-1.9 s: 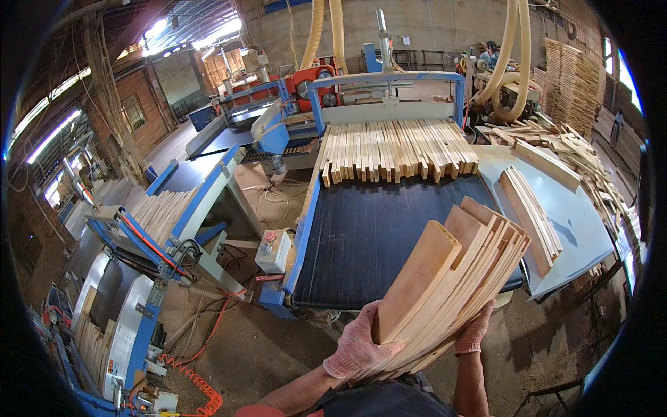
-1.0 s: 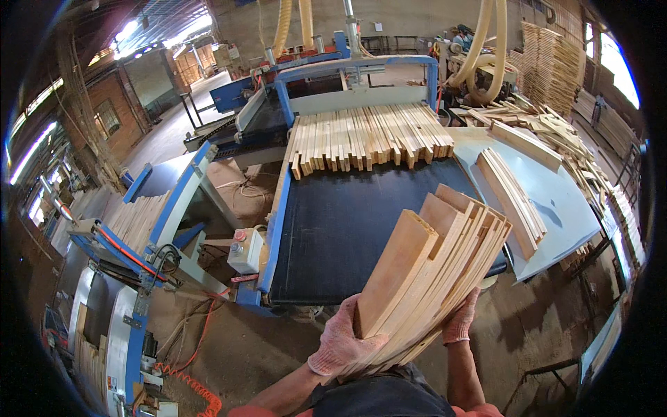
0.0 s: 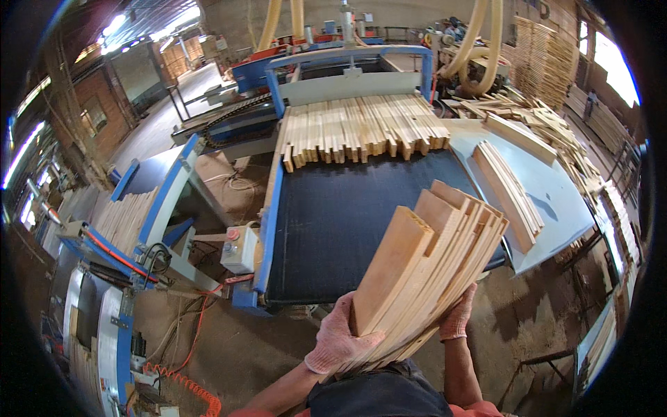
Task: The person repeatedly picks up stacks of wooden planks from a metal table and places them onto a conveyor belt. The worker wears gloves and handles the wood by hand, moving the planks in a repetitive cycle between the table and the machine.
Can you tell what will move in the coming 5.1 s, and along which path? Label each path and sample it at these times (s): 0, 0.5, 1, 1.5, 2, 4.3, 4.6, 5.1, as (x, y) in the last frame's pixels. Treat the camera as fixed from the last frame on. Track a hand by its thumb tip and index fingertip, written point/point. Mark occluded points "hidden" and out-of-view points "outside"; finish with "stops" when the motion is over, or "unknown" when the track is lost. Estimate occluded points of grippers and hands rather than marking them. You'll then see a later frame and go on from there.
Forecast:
bundle of wooden planks: (425, 273) (413, 275) (365, 250) (340, 235) (312, 207) hidden hidden hidden
left hand: (384, 334)/(362, 295) (375, 333)/(352, 294) (338, 281)/(325, 254) (310, 225)/(310, 226) (313, 238)/(291, 217) unknown
right hand: (475, 286)/(456, 277) (473, 281)/(455, 270) (428, 241)/(427, 250) (379, 224)/(390, 224) (345, 200)/(359, 193) unknown

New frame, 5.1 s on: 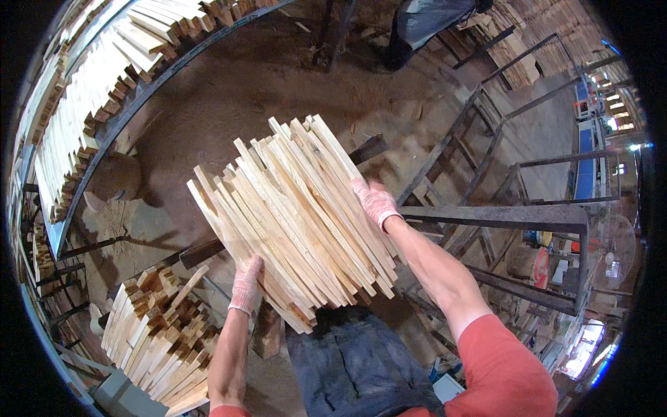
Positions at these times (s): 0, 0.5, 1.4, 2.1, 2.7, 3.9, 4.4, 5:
bundle of wooden planks: (297, 219) (295, 221) (281, 203) (251, 347) outside outside outside (119, 416)
left hand: (255, 255)/(258, 255) (259, 262)/(257, 259) (237, 289)/(224, 261) outside outside unknown
right hand: (352, 182)/(366, 185) (350, 186)/(367, 197) (382, 169)/(386, 171) (481, 220)/(424, 191) outside unknown

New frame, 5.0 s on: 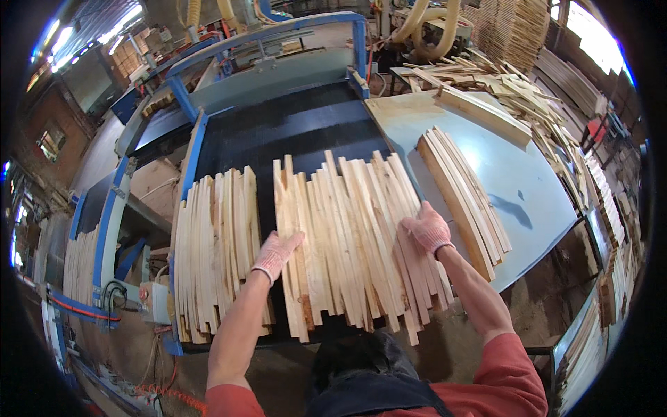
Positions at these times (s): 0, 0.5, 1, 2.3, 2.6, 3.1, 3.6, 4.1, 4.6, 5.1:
bundle of wooden planks: (354, 240) (331, 237) (328, 238) (328, 238) (328, 238) (328, 238) (328, 238) (328, 238) hidden hidden
small stack of wooden planks: (464, 198) (464, 198) (456, 202) (450, 203) (452, 204) (448, 205) (448, 205) (448, 205) (448, 205) hidden
left hand: (304, 237)/(290, 234) (303, 238)/(280, 213) (270, 263)/(251, 240) (255, 261)/(235, 237) (185, 284)/(151, 275) (161, 318)/(133, 306) (263, 380)/(261, 381) (266, 359)/(262, 366) (303, 373)/(293, 373) outside
right hand: (404, 221)/(421, 216) (395, 216)/(411, 197) (448, 214)/(466, 188) (451, 202)/(454, 194) (455, 207)/(460, 187) (413, 207)/(421, 211) (409, 227)/(412, 231) (351, 412)/(348, 413) outside outside

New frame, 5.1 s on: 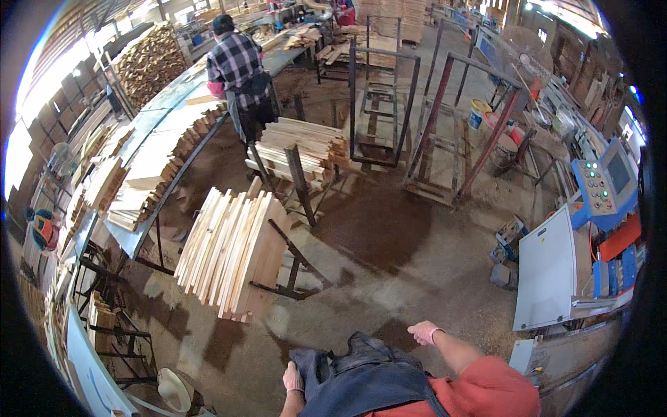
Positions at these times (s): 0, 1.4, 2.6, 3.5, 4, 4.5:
bundle of wooden planks: (299, 144) (299, 144) (290, 153) (279, 133) (271, 98) (275, 85)
left hand: (293, 363)/(294, 369) (299, 208)/(305, 220) (290, 166)/(281, 178) (276, 144)/(275, 152) (278, 116)/(260, 124) (305, 107)/(281, 120)
right hand: (407, 332)/(411, 337) (366, 151)/(368, 150) (309, 131)/(319, 137) (306, 117)/(316, 123) (311, 79)/(312, 88) (306, 66)/(301, 79)

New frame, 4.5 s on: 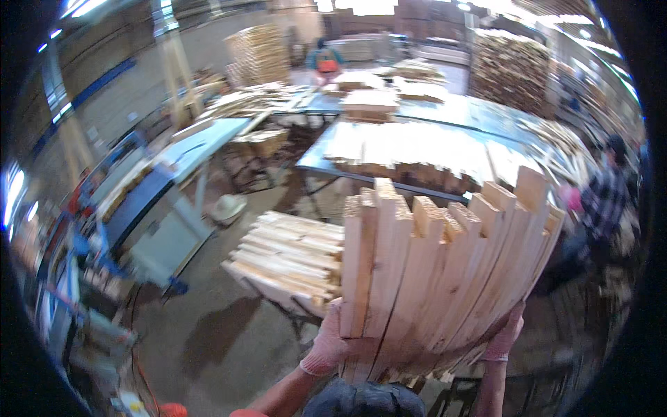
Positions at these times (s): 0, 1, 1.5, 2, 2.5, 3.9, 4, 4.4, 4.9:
bundle of wooden planks: (438, 276) (144, 296) (123, 261) (124, 236) (127, 213) stops
left hand: (375, 341)/(354, 304) (130, 348)/(115, 331) (111, 296)/(99, 289) (110, 261)/(103, 258) (113, 236)/(109, 232) (117, 225)/(110, 226) stops
right hand: (524, 306)/(505, 305) (204, 277)/(203, 279) (166, 246)/(169, 255) (156, 219)/(159, 227) (155, 202)/(159, 209) (154, 196)/(156, 202) stops

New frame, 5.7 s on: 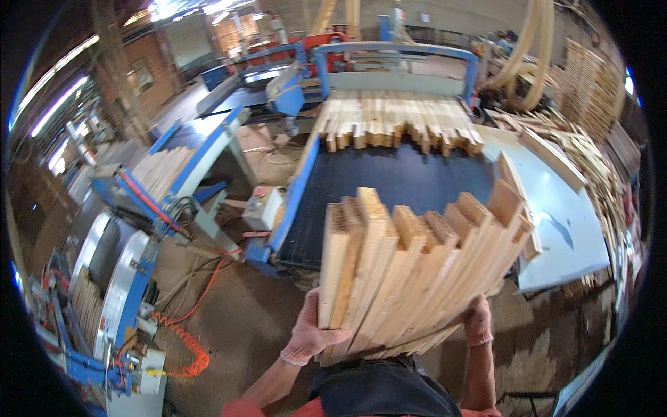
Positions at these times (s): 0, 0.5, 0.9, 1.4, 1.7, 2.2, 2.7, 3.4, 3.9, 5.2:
bundle of wooden planks: (417, 276) (402, 272) (401, 271) (402, 269) (400, 271) (401, 273) (402, 267) (372, 216) (345, 194) hidden
left hand: (352, 334)/(332, 292) (336, 333)/(322, 291) (333, 335)/(320, 292) (334, 336)/(323, 289) (332, 332)/(321, 288) (341, 332)/(328, 288) (343, 321)/(332, 282) (333, 198)/(331, 196) (319, 159)/(311, 155) (346, 407)/(343, 398)
right hand: (480, 295)/(472, 307) (469, 298)/(462, 306) (466, 298)/(457, 303) (464, 297)/(455, 301) (463, 298)/(455, 303) (469, 300)/(459, 305) (471, 289)/(463, 294) (418, 213)/(429, 224) (379, 191)/(403, 200) outside

